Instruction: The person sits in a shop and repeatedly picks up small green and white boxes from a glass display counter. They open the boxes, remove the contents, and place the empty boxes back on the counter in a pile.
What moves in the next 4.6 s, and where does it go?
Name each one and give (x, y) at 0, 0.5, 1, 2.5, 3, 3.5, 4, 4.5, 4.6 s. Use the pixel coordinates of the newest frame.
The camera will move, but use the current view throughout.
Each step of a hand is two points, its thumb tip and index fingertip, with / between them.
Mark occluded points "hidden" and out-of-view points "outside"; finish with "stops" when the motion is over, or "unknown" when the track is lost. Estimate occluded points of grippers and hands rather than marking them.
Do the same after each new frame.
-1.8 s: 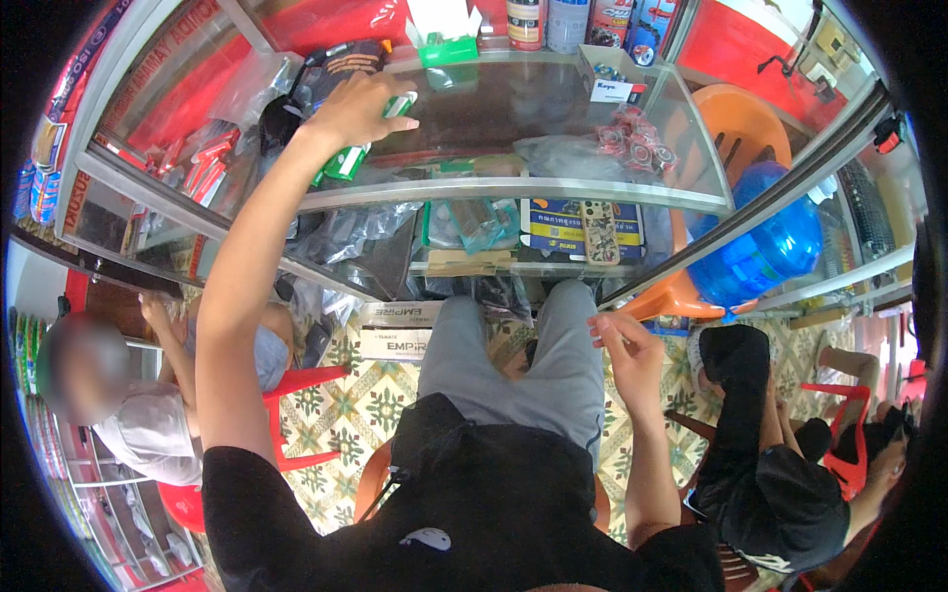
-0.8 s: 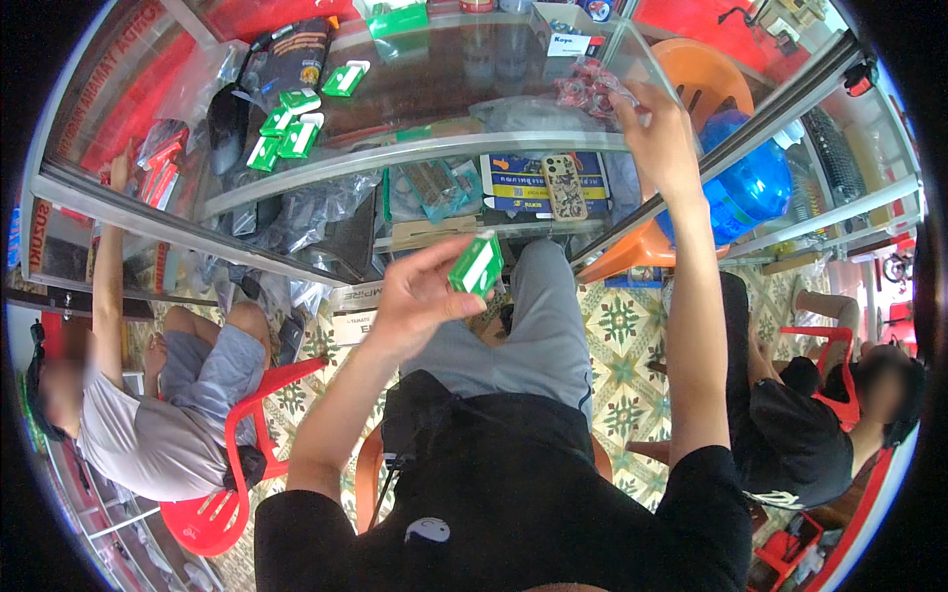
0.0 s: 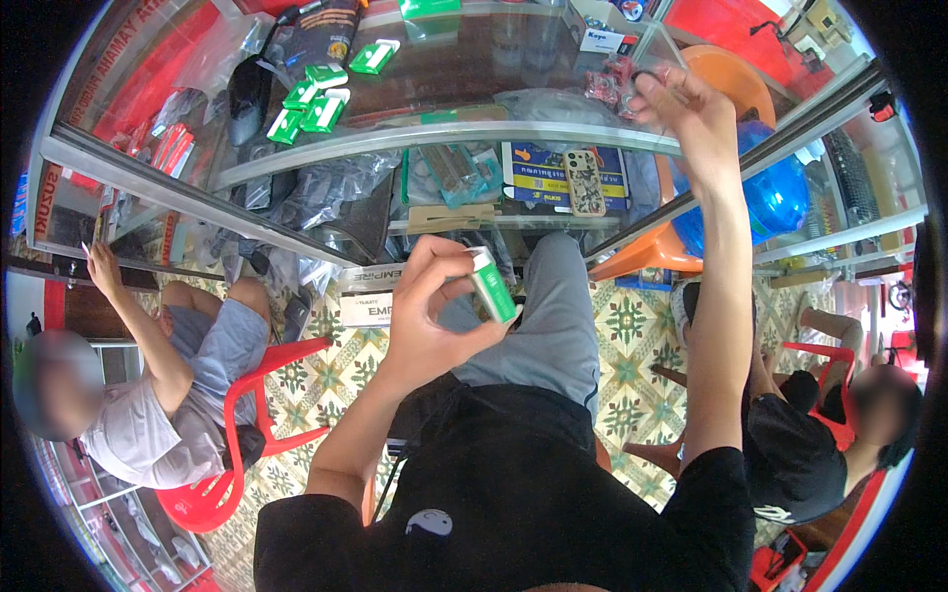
small green and white box: (493, 289) (508, 277) (517, 276) (512, 270) (513, 273) (517, 280) (524, 282) (521, 288) (517, 290)
bearing in red and clear wrapper: (641, 89) (534, 251) (538, 243) (520, 248) hidden hidden hidden hidden hidden
left hand: (509, 317)/(488, 271) (515, 296)/(511, 242) (525, 300)/(504, 244) (525, 299)/(514, 234) (529, 300)/(501, 214) (529, 310)/(517, 232) (526, 305)/(520, 242) (515, 294)/(514, 255) (512, 290)/(513, 261)
right hand: (639, 91)/(636, 80) (534, 267)/(535, 237) (552, 251)/(539, 227) (539, 268)/(542, 235) (539, 273)/(532, 243) (542, 271)/(533, 250) (547, 266)/(538, 250) (541, 280)/(535, 262) (536, 287)/(531, 268)

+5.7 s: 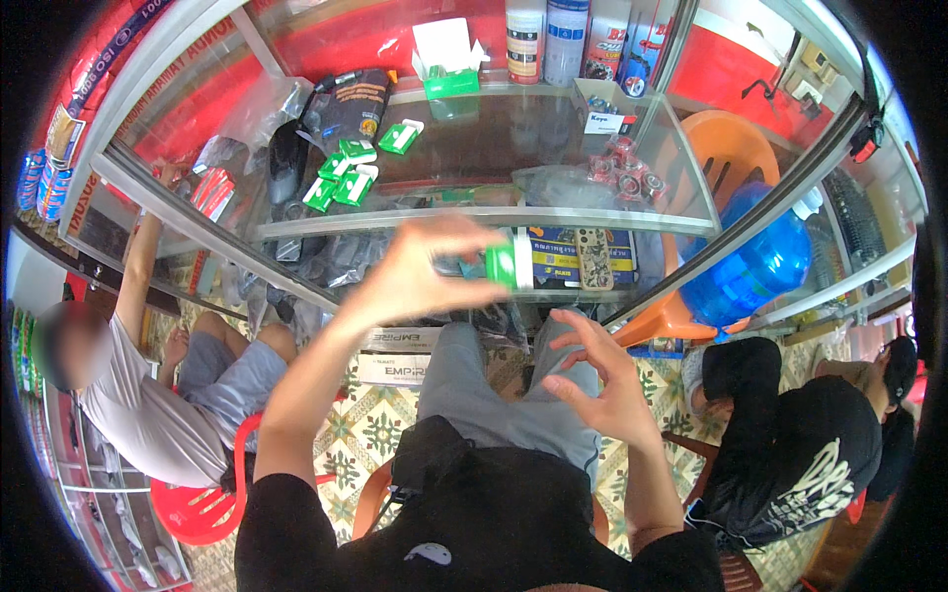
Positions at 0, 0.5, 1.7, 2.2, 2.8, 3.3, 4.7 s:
small green and white box: (508, 263) hidden (505, 353) hidden hidden hidden hidden
small green and white box: (400, 136) (400, 136) (505, 354) (480, 345) (525, 329) (518, 331) (510, 339)
bearing in red and clear wrapper: hidden hidden hidden (662, 192) (547, 299) (535, 309) hidden
left hand: (494, 287)/(504, 240) (442, 61)/(426, 25) (460, 350)/(524, 328) (482, 375)/(471, 316) (534, 336)/(521, 294) (525, 340)/(515, 302) (518, 352)/(508, 318)
right hand: (545, 384)/(560, 317) (568, 366)/(570, 333) (662, 190)/(668, 175) (658, 187)/(669, 181) (558, 318)/(559, 287) (557, 322)/(539, 300) (535, 347)/(529, 328)

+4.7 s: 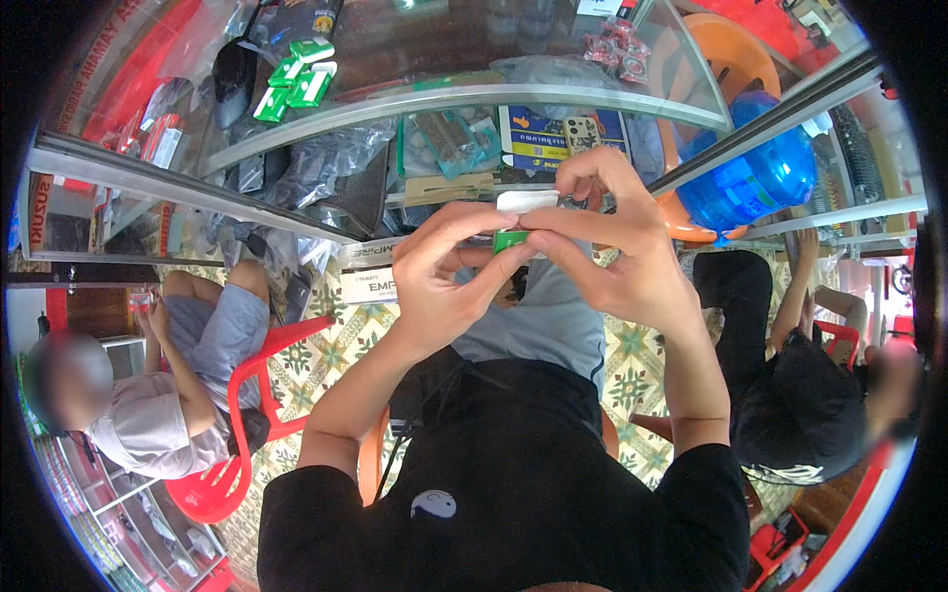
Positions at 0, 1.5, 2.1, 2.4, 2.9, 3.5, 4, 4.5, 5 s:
small green and white box: (515, 232) (526, 235) (529, 259) (525, 265) (520, 288) (438, 43) outside hidden hidden
small green and white box: (313, 50) (313, 50) (313, 50) (313, 50) (313, 50) (313, 50) (313, 50) (308, 71) (301, 46)
left hand: (522, 250)/(507, 209) (518, 245)/(516, 209) (510, 252)/(518, 232) (510, 265)/(517, 231) (513, 307)/(524, 268) (435, 73)/(431, 33) outside (331, 81)/(324, 49) (302, 48)/(300, 36)
right hand: (543, 243)/(536, 218) (550, 233)/(532, 213) (551, 246)/(532, 229) (547, 257)/(530, 240) (536, 277)/(524, 263) (575, 280)/(566, 260) (592, 286)/(585, 277) (586, 250)/(580, 246) (589, 247)/(584, 245)

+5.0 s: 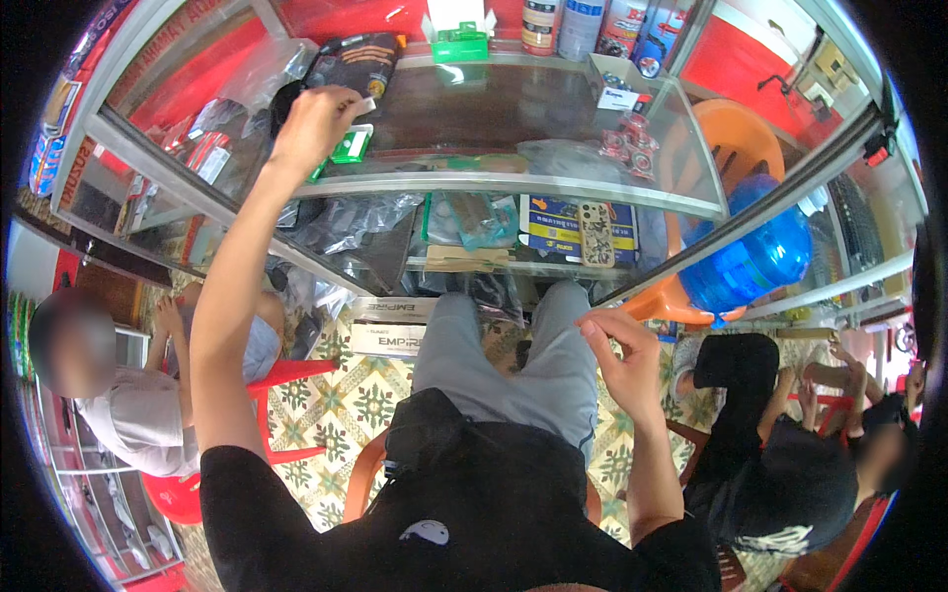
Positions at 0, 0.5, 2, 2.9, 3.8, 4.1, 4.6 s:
small green and white box: (357, 107) (514, 294) (518, 284) (524, 301) (529, 294) (532, 302) (530, 310)
bearing in red and clear wrapper: hidden hidden (561, 270) (535, 283) (534, 289) (537, 300) hidden
left hand: (357, 107)/(356, 95) (489, 259)/(493, 241) (524, 297)/(516, 258) (519, 313)/(509, 269) (519, 312)/(515, 285) (526, 319)/(524, 293) (517, 313)/(518, 288)
right hand: (587, 326)/(584, 324) (537, 314)/(543, 270) (573, 277)/(575, 239) (553, 295)/(542, 271) (553, 308)/(554, 285) (567, 292)/(563, 271) (552, 304)/(541, 288)

